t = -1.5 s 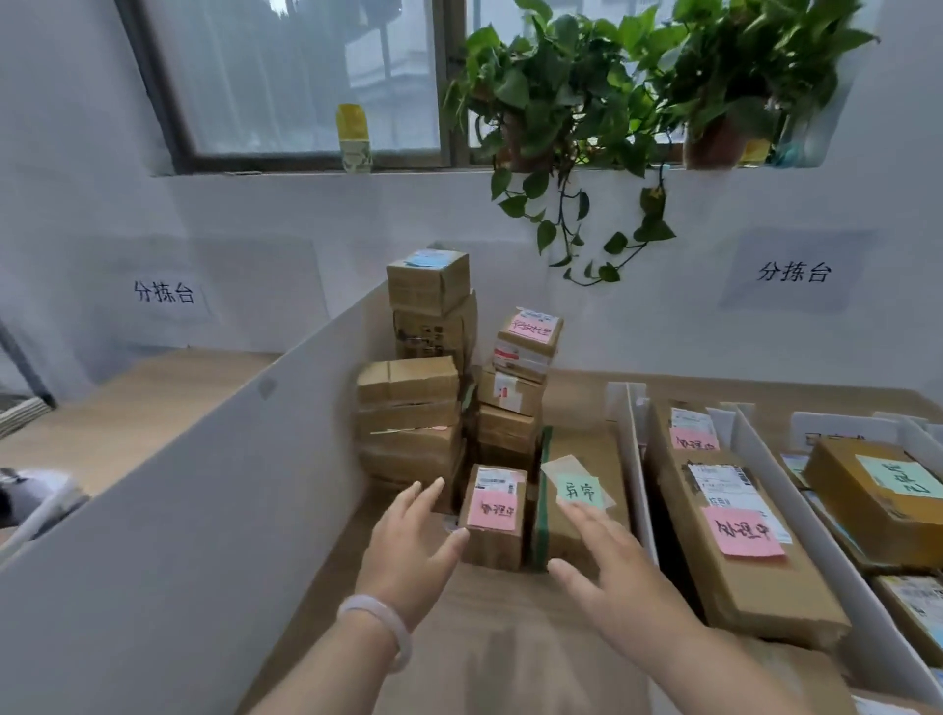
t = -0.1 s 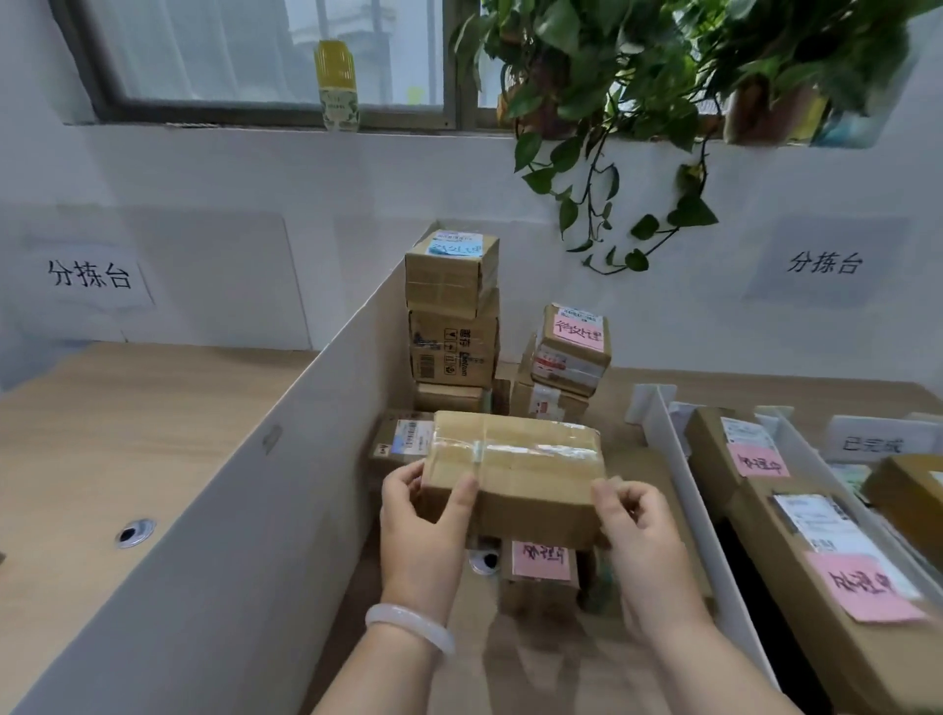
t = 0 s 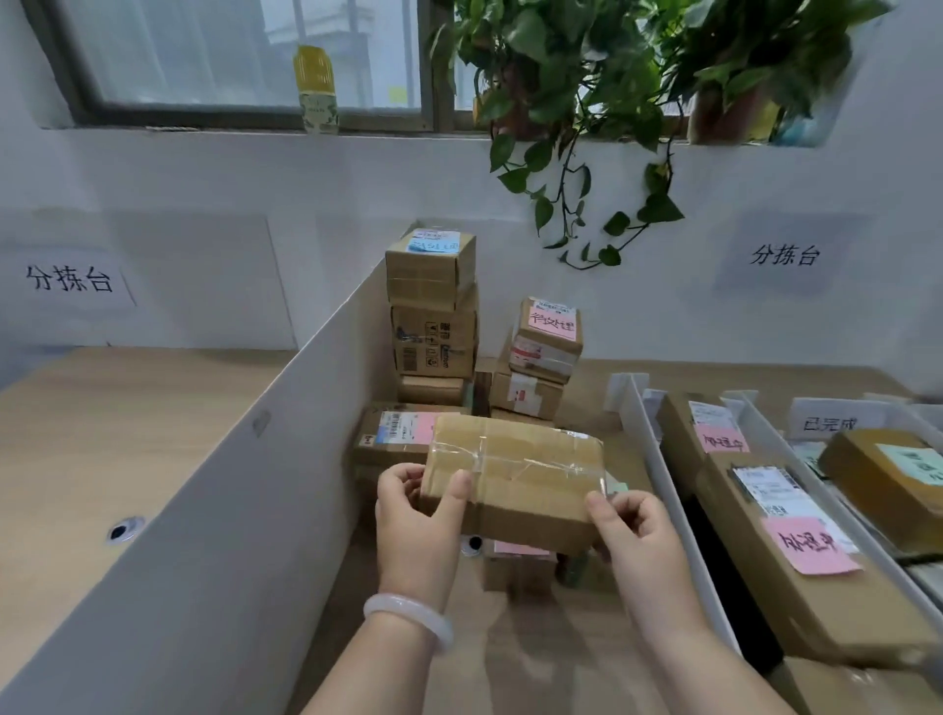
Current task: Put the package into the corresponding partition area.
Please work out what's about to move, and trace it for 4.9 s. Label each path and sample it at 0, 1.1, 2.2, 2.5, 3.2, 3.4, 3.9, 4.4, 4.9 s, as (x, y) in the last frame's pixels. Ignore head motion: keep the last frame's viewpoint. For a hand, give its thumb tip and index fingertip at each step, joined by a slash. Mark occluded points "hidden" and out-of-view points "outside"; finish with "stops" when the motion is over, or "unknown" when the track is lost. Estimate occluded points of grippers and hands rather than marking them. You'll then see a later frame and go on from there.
taped cardboard box with green 已完成 note: (516, 479) outside hidden hidden outside outside outside outside outside
left hand: (467, 474)/(435, 466) (717, 674)/(718, 645) unknown
right hand: (578, 494)/(598, 508) outside unknown

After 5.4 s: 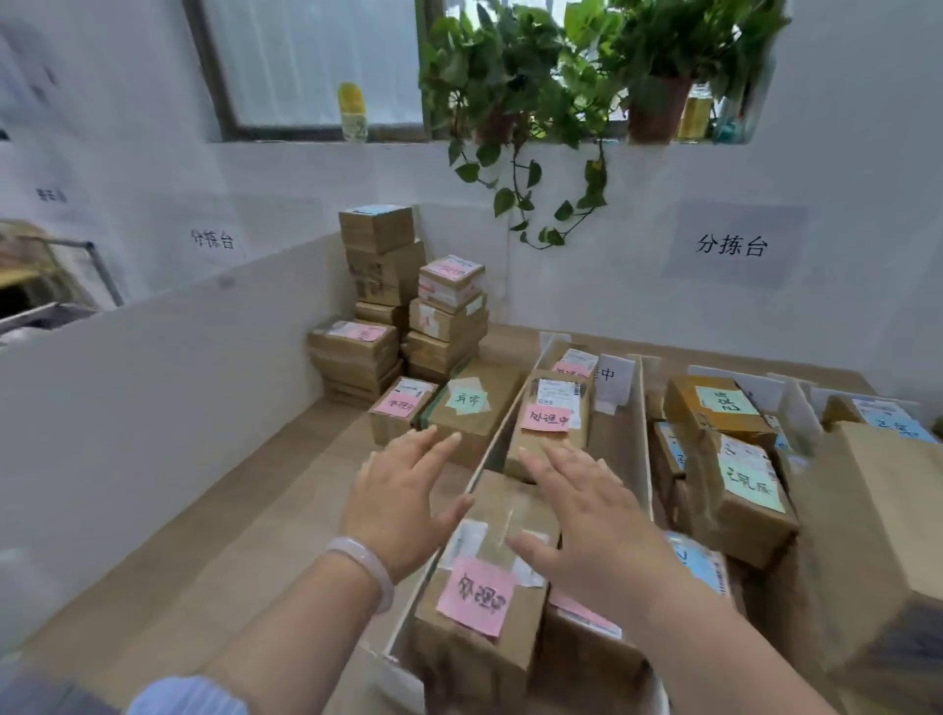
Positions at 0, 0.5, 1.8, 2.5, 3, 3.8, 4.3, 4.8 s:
small cardboard box with blue 待处理 note: (376, 229) (376, 229) (369, 221) (394, 252) (420, 364) outside hidden outside
left hand: (472, 487)/(459, 423) (270, 460)/(271, 401) (349, 211)/(334, 194) (363, 248)/(358, 232) (376, 367)/(388, 320) outside outside outside
right hand: (505, 520)/(519, 430) (263, 482)/(304, 409) (364, 212)/(386, 198) (388, 255)/(393, 240) (406, 370)/(414, 336) outside unknown

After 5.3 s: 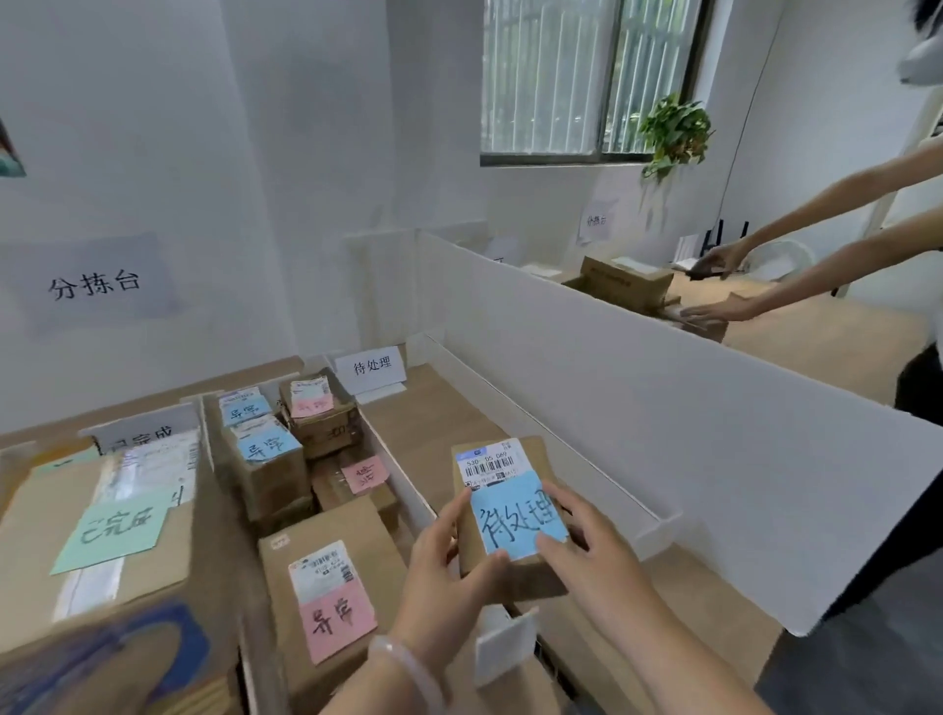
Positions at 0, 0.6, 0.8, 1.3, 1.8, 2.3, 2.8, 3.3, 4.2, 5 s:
small cardboard box with blue 待处理 note: (508, 516) (472, 427) (439, 401) (388, 401) (393, 403) (393, 403) hidden hidden hidden hidden
left hand: (509, 558)/(477, 491) (479, 441)/(447, 414) (445, 410)/(419, 388) (388, 406)/(369, 395) (437, 395)/(416, 371) (409, 547)/(353, 521) unknown
right hand: (543, 532)/(543, 480) (528, 441)/(522, 404) (498, 412)/(490, 383) (471, 412)/(465, 379) (479, 410)/(463, 385) (482, 522)/(420, 469) unknown

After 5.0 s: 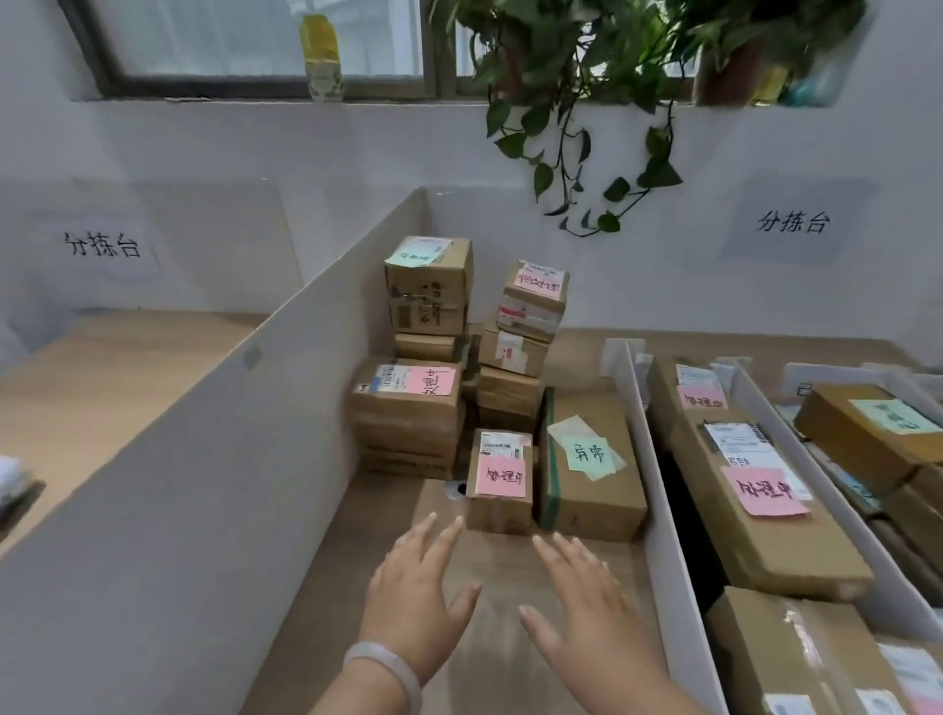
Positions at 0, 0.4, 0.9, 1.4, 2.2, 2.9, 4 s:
small cardboard box with pink 处理中 note: (501, 479) (501, 479) (496, 474) (559, 528) outside outside outside
left hand: (480, 573)/(459, 506) (488, 488)/(477, 455) (483, 498)/(478, 460) (549, 564)/(527, 499) outside outside outside/(886, 616)
right hand: (520, 596)/(537, 520) (504, 490)/(513, 459) (506, 504)/(511, 469) (594, 573)/(601, 529) outside outside outside

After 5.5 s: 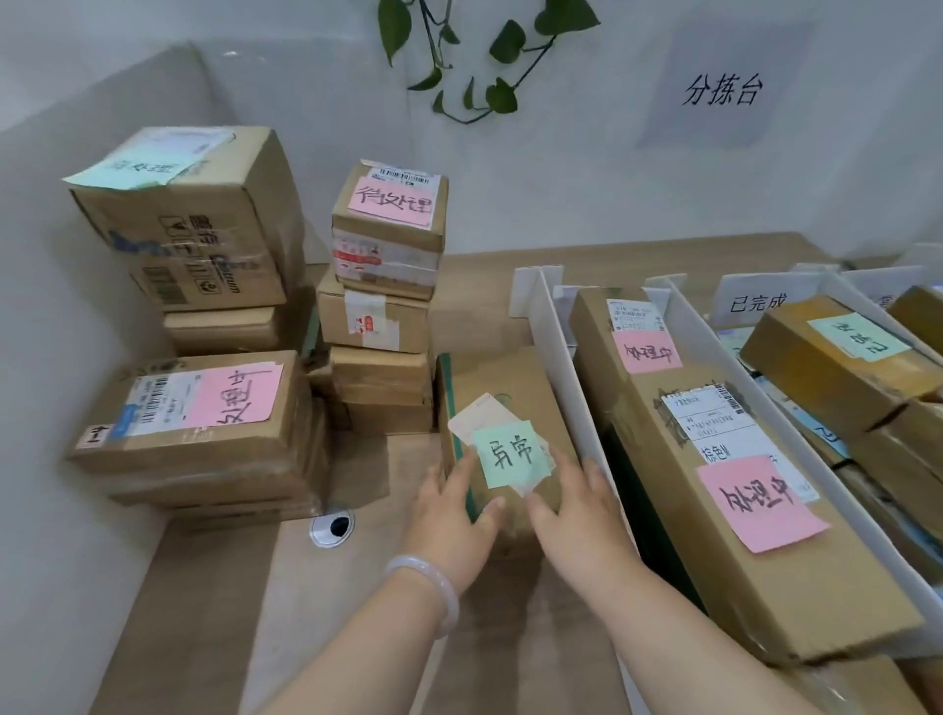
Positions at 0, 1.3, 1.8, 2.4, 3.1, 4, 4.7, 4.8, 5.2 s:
flat green-striped box with green 异常 note: (508, 442) hidden hidden hidden hidden outside hidden hidden hidden

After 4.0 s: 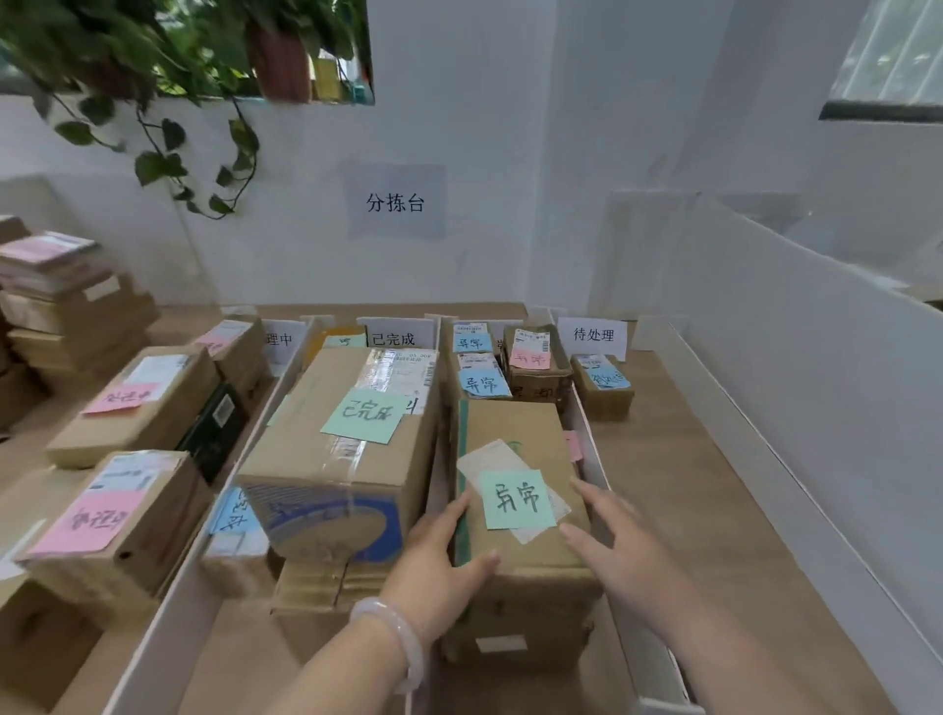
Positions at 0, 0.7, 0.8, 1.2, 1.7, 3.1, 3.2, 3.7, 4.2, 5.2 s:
flat green-striped box with green 异常 note: (519, 494) (452, 535) stops
left hand: (496, 543)/(466, 478) outside outside outside outside outside outside outside outside outside
right hand: (559, 520)/(565, 471) outside outside outside outside outside outside outside outside outside

